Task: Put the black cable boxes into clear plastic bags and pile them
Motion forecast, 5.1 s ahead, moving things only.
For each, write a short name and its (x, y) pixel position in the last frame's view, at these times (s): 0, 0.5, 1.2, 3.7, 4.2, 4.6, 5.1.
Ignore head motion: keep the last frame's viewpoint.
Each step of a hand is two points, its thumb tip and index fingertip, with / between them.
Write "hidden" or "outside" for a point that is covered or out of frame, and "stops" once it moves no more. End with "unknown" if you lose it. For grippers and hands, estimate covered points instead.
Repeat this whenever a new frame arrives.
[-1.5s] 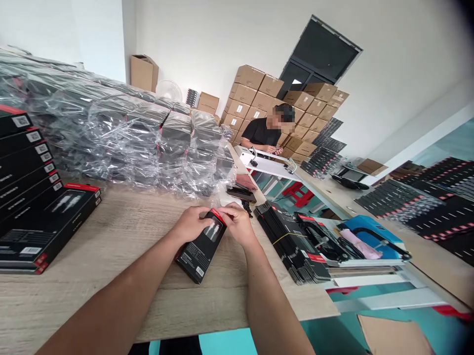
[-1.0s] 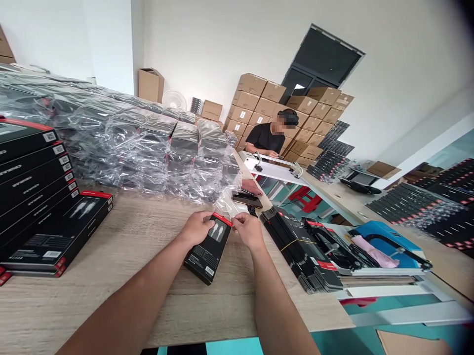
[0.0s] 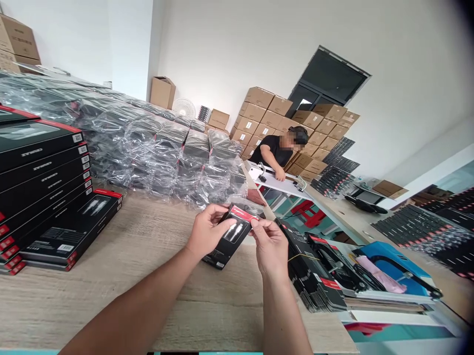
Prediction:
black cable box with red trim: (228, 237) (232, 229) (229, 226) hidden hidden hidden hidden
clear plastic bag: (243, 202) (235, 219) (230, 221) hidden hidden hidden hidden
black cable box with red trim: (75, 224) (75, 224) (75, 224) (160, 211) (260, 230) (212, 245) (215, 258)
left hand: (232, 219)/(228, 213) (215, 240)/(217, 235) (220, 240)/(222, 234) unknown
right hand: (253, 221)/(255, 226) (233, 245)/(234, 232) (240, 228)/(237, 218) (167, 226)/(165, 208) (272, 255)/(271, 237) (253, 230)/(247, 228) (244, 228)/(246, 227)

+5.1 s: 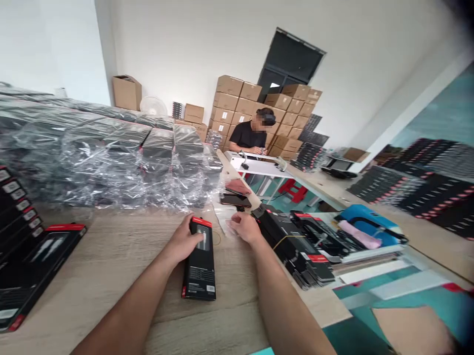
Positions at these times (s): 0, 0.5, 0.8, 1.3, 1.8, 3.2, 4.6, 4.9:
black cable box with red trim: (200, 258) (196, 260) (193, 260) (195, 262) (196, 263) (170, 252) (190, 263) (191, 259)
clear plastic bag: (226, 218) (223, 218) (221, 217) (223, 218) (226, 215) (209, 223) (209, 216) (208, 218)
left hand: (199, 233)/(194, 212) (200, 236)/(199, 217) (200, 237)/(199, 217) (200, 238)/(199, 219) (200, 237)/(198, 216) (185, 210)/(184, 222) (203, 232)/(200, 234) (200, 225)/(198, 231)
right hand: (227, 219)/(229, 218) (224, 221)/(226, 220) (230, 216)/(228, 219) (226, 217)/(226, 223) (239, 203)/(237, 211) (211, 219)/(214, 228) (211, 219)/(213, 227) (207, 227)/(207, 224)

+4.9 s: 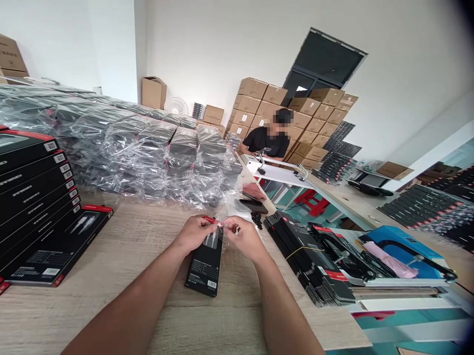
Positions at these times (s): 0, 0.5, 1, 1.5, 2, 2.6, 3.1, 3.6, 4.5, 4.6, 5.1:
black cable box with red trim: (206, 257) (209, 256) (207, 256) (207, 261) (208, 261) (213, 265) (210, 268) (212, 263) (213, 260) (214, 259) (217, 266)
clear plastic bag: (229, 219) (228, 211) (224, 210) (227, 213) (226, 213) (237, 212) (233, 218) (232, 213) (234, 213) (236, 210) (240, 214)
left hand: (218, 226)/(215, 231) (217, 224)/(217, 230) (213, 226)/(215, 229) (211, 227)/(216, 231) (213, 228)/(215, 234) (218, 238)/(219, 220) (223, 243)/(222, 221) (224, 238)/(222, 221) (221, 234)/(225, 223) (222, 234)/(227, 223) (226, 237)/(231, 224)
right hand: (225, 229)/(225, 226) (233, 219)/(228, 215) (229, 227)/(227, 219) (224, 232)/(221, 220) (230, 226)/(227, 221) (256, 209)/(252, 205) (237, 226)/(231, 227) (234, 226)/(232, 220) (241, 222)/(242, 227) (244, 221)/(243, 225) (249, 223)/(252, 222)

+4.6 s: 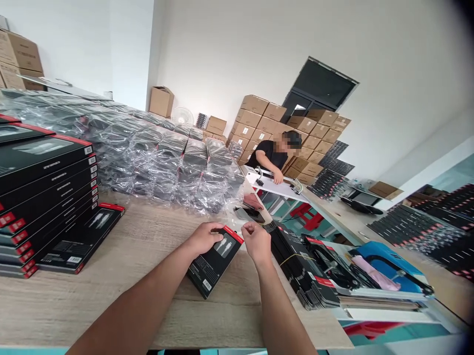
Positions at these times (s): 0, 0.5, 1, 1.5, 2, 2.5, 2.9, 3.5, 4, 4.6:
black cable box with red trim: (216, 260) (219, 266) (217, 274) (216, 275) (217, 271) (215, 264) (217, 261) (221, 255) (236, 243) (237, 244)
clear plastic bag: (237, 217) (241, 221) (239, 225) (234, 226) (239, 225) (238, 222) (243, 222) (240, 215) (249, 223) (241, 236)
left hand: (224, 238)/(228, 228) (228, 240)/(232, 229) (231, 254)/(238, 239) (231, 258)/(234, 237) (228, 250)/(227, 237) (226, 242)/(229, 231) (226, 238)/(230, 229) (225, 230)/(227, 223) (233, 235)/(233, 227) (226, 251)/(229, 244)
right hand: (244, 228)/(243, 231) (249, 229)/(251, 229) (251, 224)/(247, 225) (245, 234)/(243, 236) (244, 234)/(241, 237) (241, 236)/(236, 235) (247, 236)/(248, 242) (248, 235)/(246, 237) (247, 245)/(252, 231) (235, 257)/(235, 245)

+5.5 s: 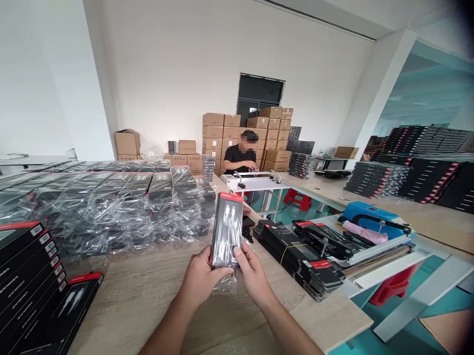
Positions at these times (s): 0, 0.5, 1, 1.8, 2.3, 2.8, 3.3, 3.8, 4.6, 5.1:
black cable box with red trim: (227, 231) (206, 181) hidden hidden hidden hidden hidden hidden hidden hidden
clear plastic bag: (227, 238) (206, 184) hidden hidden hidden hidden hidden hidden hidden hidden
black cable box with red trim: (65, 314) (65, 314) (65, 314) (91, 310) (245, 268) (253, 259) (197, 287) (196, 288) (206, 291) (211, 289)
clear plastic bag: hidden (221, 257) (204, 263) (209, 261) (206, 252) (201, 265) (222, 253) (227, 245) (227, 249) (232, 250)
left hand: (231, 268)/(227, 250) (219, 256)/(221, 254) (213, 264)/(215, 260) (212, 266)/(215, 257) (191, 235)/(197, 232) (239, 284)/(257, 313) (205, 253)/(206, 250) (202, 253)/(205, 249) (220, 257)/(215, 263) (221, 257)/(219, 260)
right hand: (236, 246)/(228, 239) (217, 174)/(219, 187) (98, 291)/(98, 275) (73, 337)/(86, 285) (265, 270)/(246, 256) (265, 260)/(263, 240) (224, 247)/(221, 250) (232, 236)/(229, 238) (227, 241)/(225, 247) (230, 241)/(228, 247)

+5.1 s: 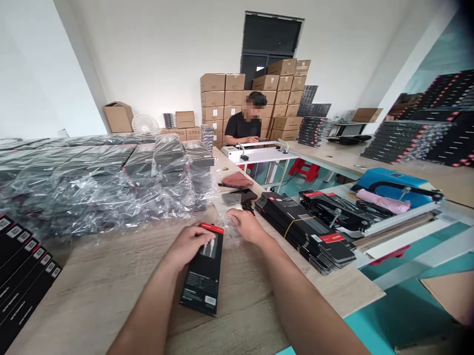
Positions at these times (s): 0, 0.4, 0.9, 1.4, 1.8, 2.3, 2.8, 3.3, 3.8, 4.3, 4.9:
black cable box with red trim: (204, 268) (206, 269) (204, 268) (209, 267) (207, 261) (204, 277) (207, 283) (208, 270) (211, 265) (211, 258) (218, 246)
clear plastic bag: (229, 226) (224, 209) (217, 221) (208, 219) (209, 216) (211, 212) (212, 213) (213, 211) (213, 211) (216, 209) (221, 201)
left hand: (215, 235)/(214, 237) (208, 220)/(215, 238) (212, 228)/(212, 236) (213, 236)/(212, 235) (206, 229)/(210, 230) (210, 248)/(208, 230) (215, 252)/(209, 230) (213, 241)/(208, 221) (209, 235)/(212, 224) (207, 229)/(207, 217) (211, 221)/(208, 213)
right hand: (228, 216)/(226, 222) (232, 204)/(227, 206) (214, 227)/(218, 224) (220, 225)/(216, 226) (226, 222)/(222, 222) (217, 223)/(223, 226) (216, 224)/(226, 226) (221, 222)/(219, 222) (225, 220)/(229, 227) (231, 224)/(229, 228) (233, 208)/(239, 217)

